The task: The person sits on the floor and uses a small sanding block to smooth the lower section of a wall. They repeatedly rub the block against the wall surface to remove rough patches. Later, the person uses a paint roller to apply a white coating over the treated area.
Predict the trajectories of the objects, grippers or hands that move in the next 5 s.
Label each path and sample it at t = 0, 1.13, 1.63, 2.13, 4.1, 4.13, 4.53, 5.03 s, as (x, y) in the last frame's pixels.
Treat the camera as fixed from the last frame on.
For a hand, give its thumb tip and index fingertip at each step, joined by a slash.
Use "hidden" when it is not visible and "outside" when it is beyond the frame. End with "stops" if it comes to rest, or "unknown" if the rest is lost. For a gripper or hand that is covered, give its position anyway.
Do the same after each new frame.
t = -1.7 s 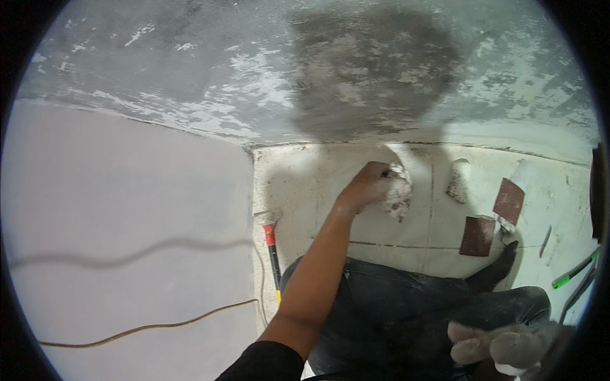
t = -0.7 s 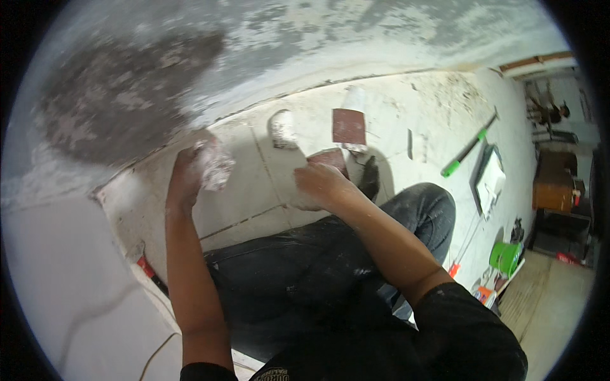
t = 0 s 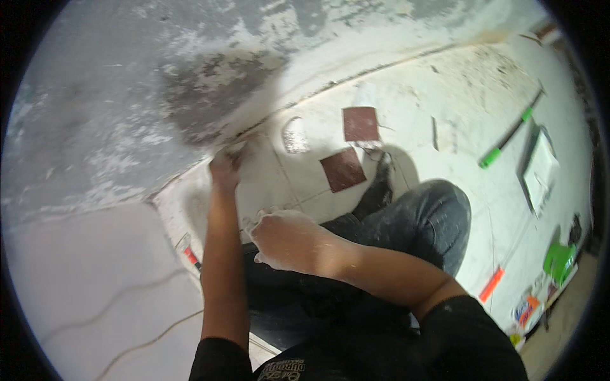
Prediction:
red sandpaper square with white back: (342, 170) (344, 171) (360, 90) (358, 56) (277, 113) (295, 102) (256, 135) (333, 79)
left hand: (242, 155)/(232, 153) (218, 177)/(203, 169) (221, 155)/(215, 150) (213, 154)/(213, 148) (192, 151)/(200, 146) (193, 151)/(201, 148) (176, 158)/(184, 153) (169, 162)/(179, 155)
right hand: (261, 255)/(258, 229) (335, 161)/(338, 150) (351, 78)/(351, 77) (339, 67)/(346, 60) (277, 100)/(280, 96) (291, 94)/(290, 91) (258, 125)/(263, 117) (334, 63)/(334, 60)

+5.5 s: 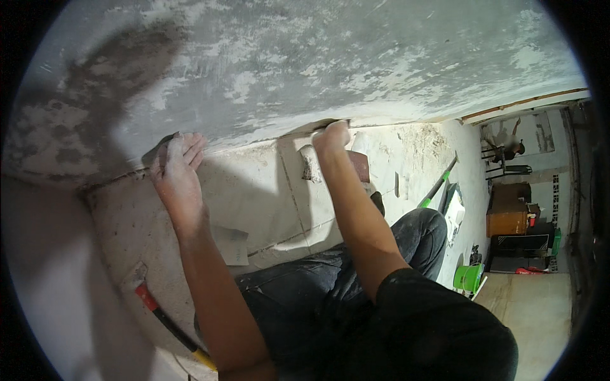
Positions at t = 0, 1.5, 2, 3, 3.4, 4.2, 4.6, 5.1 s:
red sandpaper square with white back: (332, 125) (219, 155) (218, 159) (327, 113) (374, 109) (320, 173) stops
red sandpaper square with white back: (359, 167) (359, 167) (359, 167) (359, 167) (359, 167) (359, 167) (345, 167) (350, 155)
left hand: (164, 141)/(172, 137) (151, 145)/(159, 138) (137, 150)/(142, 141) (127, 155)/(138, 147) (125, 161)/(137, 150) (165, 149)/(170, 149) (189, 162)/(189, 168) (268, 215)/(257, 208)
right hand: (336, 113)/(328, 108) (234, 150)/(242, 140) (223, 163)/(227, 151) (320, 115)/(333, 107) (368, 106)/(375, 102) (358, 164)/(363, 153) (335, 171)/(342, 166) (346, 146)/(348, 144)

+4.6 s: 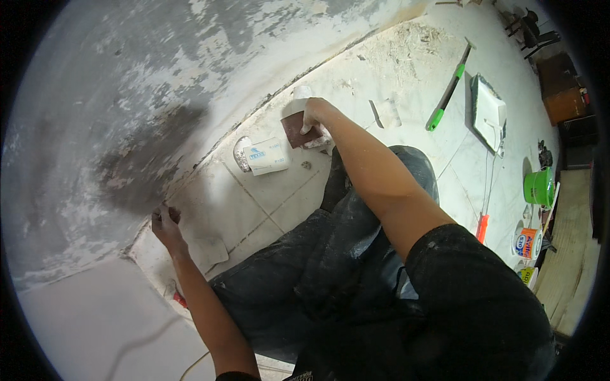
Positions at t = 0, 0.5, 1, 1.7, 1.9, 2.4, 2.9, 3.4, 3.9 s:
curled whitened sandpaper piece: (243, 154) (243, 154) (243, 154) (243, 154) (243, 154) (235, 182) (229, 207) (229, 214) (229, 214)
red sandpaper square with white back: (268, 156) (268, 156) (259, 164) hidden hidden hidden (252, 214) stops
red sandpaper square with white back: (300, 130) (294, 117) (295, 121) (295, 121) (295, 121) (295, 121) (295, 121) (291, 106) (265, 77)
crumpled mottled red-white sandpaper: (317, 142) (317, 142) (317, 142) (329, 103) (338, 100) (314, 127) (285, 187) stops
left hand: (163, 204)/(167, 207) (215, 220)/(210, 216) (274, 171)/(261, 145) (303, 198)/(279, 171) (324, 143)/(305, 131) (331, 137)/(326, 143) (251, 207)/(221, 201) (226, 183)/(222, 176) (216, 175)/(215, 168)
right hand: (305, 134)/(315, 123) (298, 106)/(302, 101) (320, 116)/(328, 108) (336, 91)/(335, 88) (366, 101)/(358, 82) (365, 112)/(339, 114) (308, 73)/(320, 64) (301, 98)/(309, 91) (272, 63)/(288, 58)

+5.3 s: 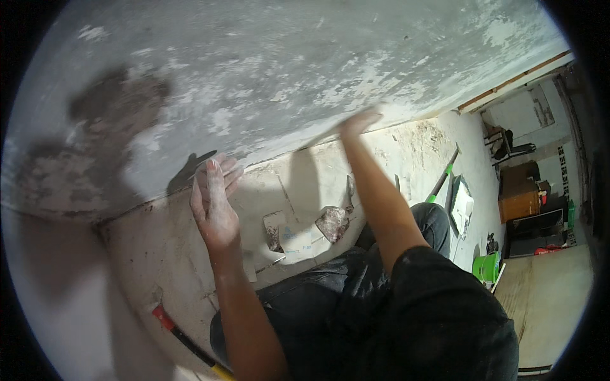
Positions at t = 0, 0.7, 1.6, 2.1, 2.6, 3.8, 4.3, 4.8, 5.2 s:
red sandpaper square with white back: (303, 240) (303, 240) (303, 240) (303, 240) (303, 240) (276, 247) (356, 183) (386, 175) (404, 187)
red sandpaper square with white back: (360, 119) (332, 124) (343, 130) (239, 171) (256, 165) (370, 157) stops
left hand: (208, 163)/(223, 156) (135, 190)/(153, 175) (128, 195)/(151, 187) (128, 199)/(148, 186) (141, 184)/(159, 174) (291, 243)/(281, 219) (367, 157)/(354, 174) (342, 220)/(342, 194) (334, 168)/(311, 153)
right hand: (380, 107)/(368, 102) (311, 124)/(306, 125) (359, 120)/(352, 122) (246, 167)/(248, 163) (276, 152)/(273, 155) (401, 155)/(398, 146) (410, 173)/(393, 161) (406, 151)/(403, 151) (408, 154)/(400, 150)

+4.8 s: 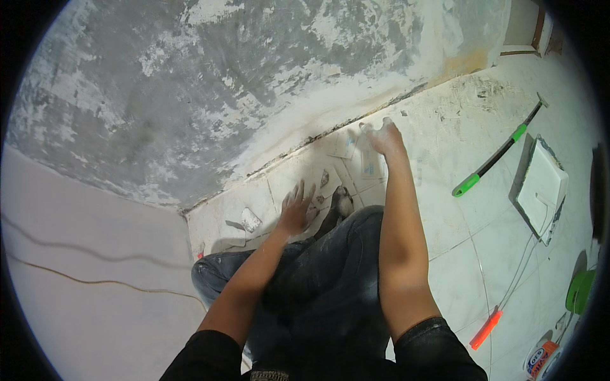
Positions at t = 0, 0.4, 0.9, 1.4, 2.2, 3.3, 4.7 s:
red sandpaper square with white back: (367, 160) (408, 169) (408, 169) (408, 169) hidden hidden hidden
paint roller with orange handle: (497, 315) (497, 315) (497, 315) (497, 315) (497, 315) (509, 301) (534, 288)
left hand: (317, 210)/(312, 186) (292, 166)/(280, 159) (339, 127)/(319, 122) (414, 101)/(428, 85) (156, 108)/(155, 74) (243, 201)/(242, 185) (256, 211)/(259, 209)
right hand: (359, 128)/(383, 127) (350, 132)/(369, 128) (348, 126)/(353, 128) (379, 132)/(384, 131) (434, 178)/(436, 173) (497, 314)/(501, 318) (521, 304)/(525, 314)

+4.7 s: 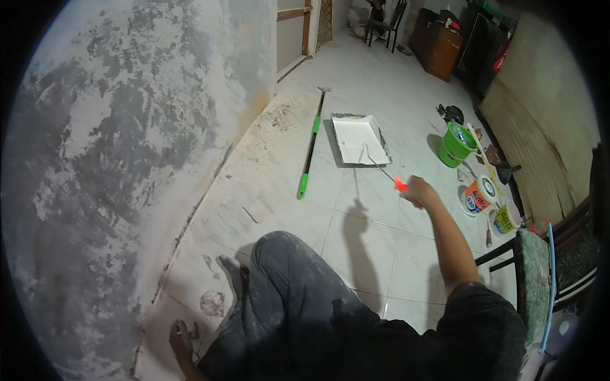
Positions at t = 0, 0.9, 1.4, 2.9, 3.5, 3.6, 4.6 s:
paint roller with orange handle: (398, 183) (378, 206) (58, 63) hidden hidden hidden (150, 161)
left hand: (180, 324)/(180, 323) (197, 328)/(191, 324) (197, 324)/(193, 325) (205, 315)/(198, 314) (206, 312)/(199, 310) (201, 313)/(195, 314) (209, 307)/(202, 302)
right hand: (401, 197)/(411, 197) (369, 223)/(371, 209) (54, 95)/(66, 93) unknown

